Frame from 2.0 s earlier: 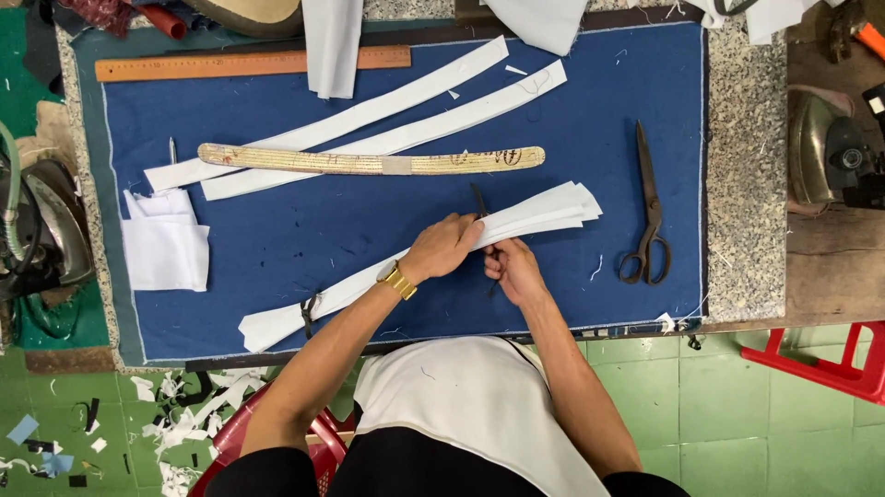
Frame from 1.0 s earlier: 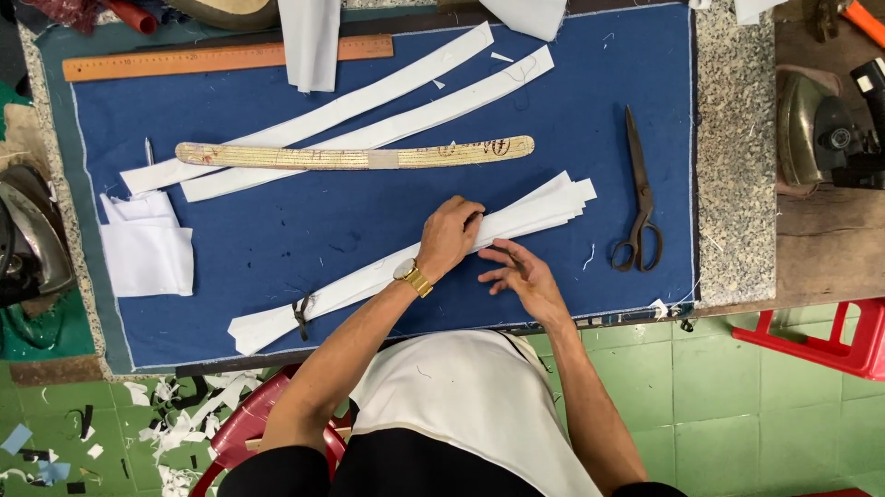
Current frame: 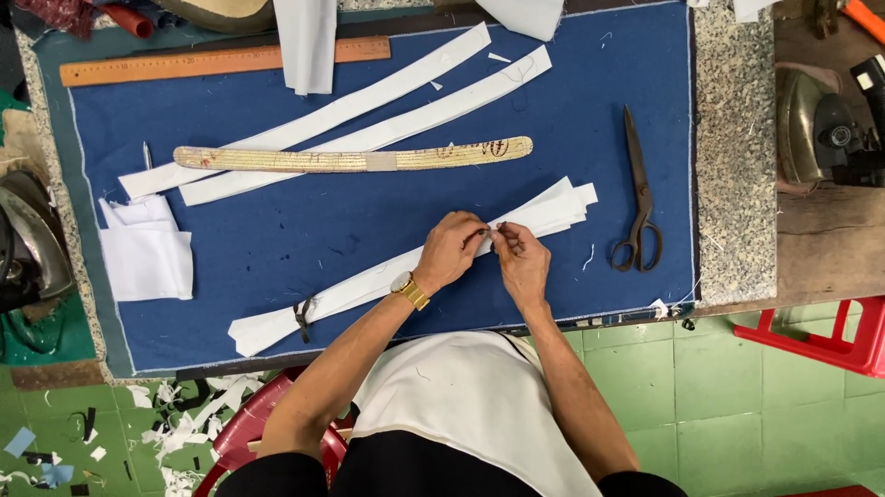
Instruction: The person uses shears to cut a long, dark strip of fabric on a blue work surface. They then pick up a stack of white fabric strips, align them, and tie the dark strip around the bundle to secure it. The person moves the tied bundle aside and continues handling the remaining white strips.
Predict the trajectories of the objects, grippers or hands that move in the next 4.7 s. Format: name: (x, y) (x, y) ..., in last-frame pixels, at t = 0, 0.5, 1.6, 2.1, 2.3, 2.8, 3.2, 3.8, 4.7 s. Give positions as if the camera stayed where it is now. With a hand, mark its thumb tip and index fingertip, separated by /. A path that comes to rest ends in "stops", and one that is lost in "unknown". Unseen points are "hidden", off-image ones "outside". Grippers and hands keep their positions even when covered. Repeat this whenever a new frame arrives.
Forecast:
left hand: (481, 231)/(489, 230) (481, 225)/(492, 220) (492, 227)/(497, 223) (496, 224)/(497, 218) (493, 227)/(495, 228) (488, 231)/(491, 235) (493, 229)/(490, 237) (482, 209)/(488, 210) (478, 217)/(481, 214)
right hand: (495, 233)/(499, 224) (493, 230)/(500, 218) (493, 239)/(494, 231) (490, 240)/(499, 229) (495, 241)/(504, 233) (497, 241)/(499, 240) (488, 239)/(494, 238) (490, 246)/(493, 252) (489, 255)/(486, 247)

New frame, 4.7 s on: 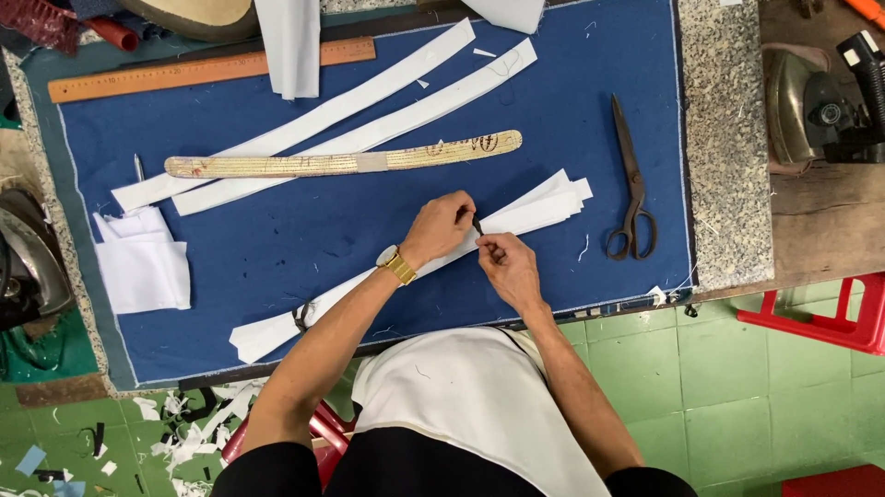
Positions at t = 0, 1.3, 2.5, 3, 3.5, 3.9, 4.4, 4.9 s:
left hand: (470, 213)/(473, 211) (466, 209)/(463, 212) (467, 205)/(464, 208) (472, 223)/(475, 223) (468, 238)/(475, 236) (472, 223)/(482, 222) (475, 231)/(487, 208) (476, 230)/(478, 228)
right hand: (483, 251)/(479, 243) (486, 244)/(484, 243) (482, 243)/(477, 241) (482, 229)/(483, 227) (477, 237)/(481, 225) (481, 233)/(481, 224) (483, 234)/(495, 222) (481, 239)/(485, 210)

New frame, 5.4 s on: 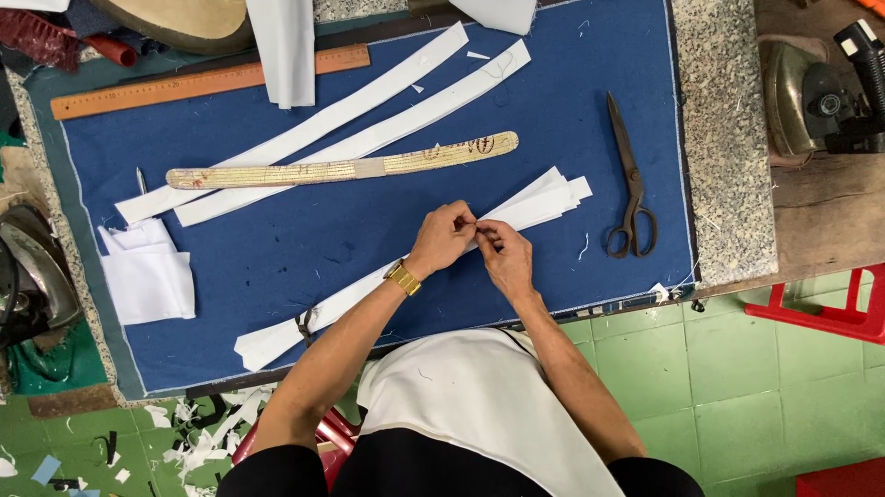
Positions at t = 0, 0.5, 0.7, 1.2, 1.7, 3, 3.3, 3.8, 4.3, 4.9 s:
left hand: (472, 226)/(472, 226) (473, 231)/(469, 235) (474, 228)/(473, 231) (475, 227)/(481, 230) (476, 230)/(476, 231) (471, 225)/(469, 233) (470, 225)/(476, 229) (475, 213)/(485, 212) (478, 211)/(482, 207) (402, 273)/(383, 227)
right hand: (477, 234)/(476, 225) (477, 234)/(475, 221) (475, 237)/(477, 221) (476, 242)/(485, 218) (478, 248)/(488, 226) (476, 239)/(477, 233) (477, 239)/(477, 235) (478, 240)/(477, 239) (481, 249)/(484, 249) (491, 249)/(492, 219)

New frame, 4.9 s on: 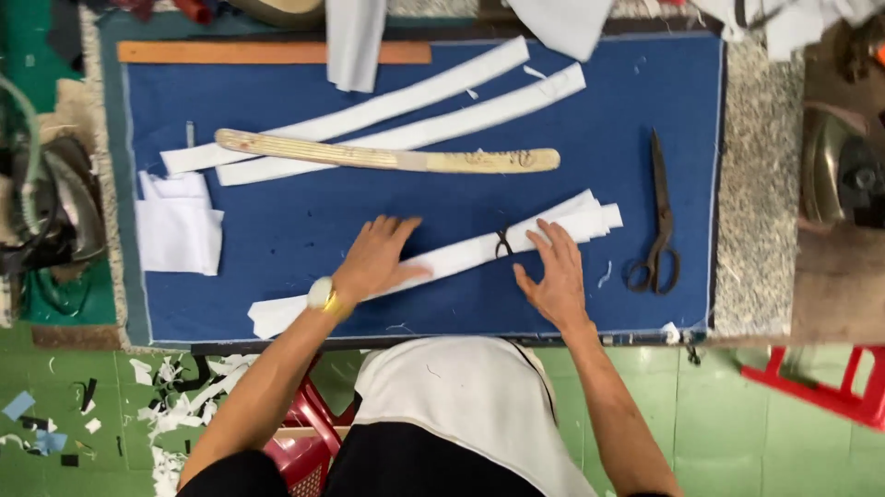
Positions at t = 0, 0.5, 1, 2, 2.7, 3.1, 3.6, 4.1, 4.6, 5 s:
bundle of white fabric strips: (437, 262) (434, 265) (448, 273) outside outside outside stops
dark fabric tie strip: (502, 242) (499, 250) (527, 266) outside outside stops
narrow folded white cloth: (355, 39) (355, 39) (355, 39) (355, 39) (355, 39) (355, 39) (355, 39) (355, 39) (360, 16) (364, 21)
left hand: (429, 269)/(419, 221) (392, 291)/(385, 265) (365, 298)/(369, 276) outside outside (348, 104)/(337, 78) (394, 158)/(385, 132) (482, 131)/(477, 106) (372, 40)/(338, 13) (374, 33)/(326, 10)
right hand: (519, 261)/(527, 232) (483, 266)/(478, 238) (513, 276)/(510, 249) outside outside (640, 135)/(652, 115) (613, 153)/(615, 141) (684, 41)/(690, 28) outside (584, 57)/(582, 37)

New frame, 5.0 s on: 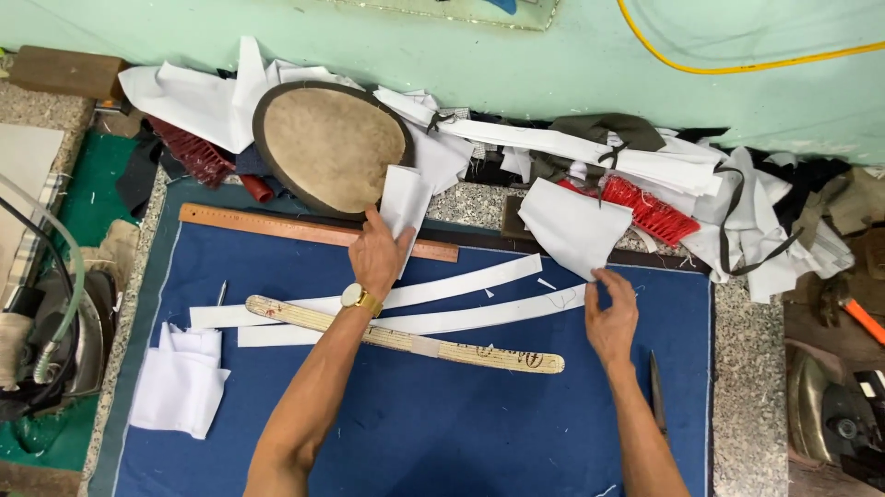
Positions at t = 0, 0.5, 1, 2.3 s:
narrow folded white cloth: (402, 214) (448, 143) (451, 126) (451, 126)
wide folded white cloth: (574, 226) (574, 226) (573, 230) (521, 131)
left hand: (410, 230)/(373, 209) (445, 152)/(438, 138) (545, 262)/(571, 227) (531, 170)/(535, 142)
right hand: (593, 284)/(592, 270) (587, 357)/(586, 344) (598, 328)/(600, 314) (577, 416)/(579, 400)

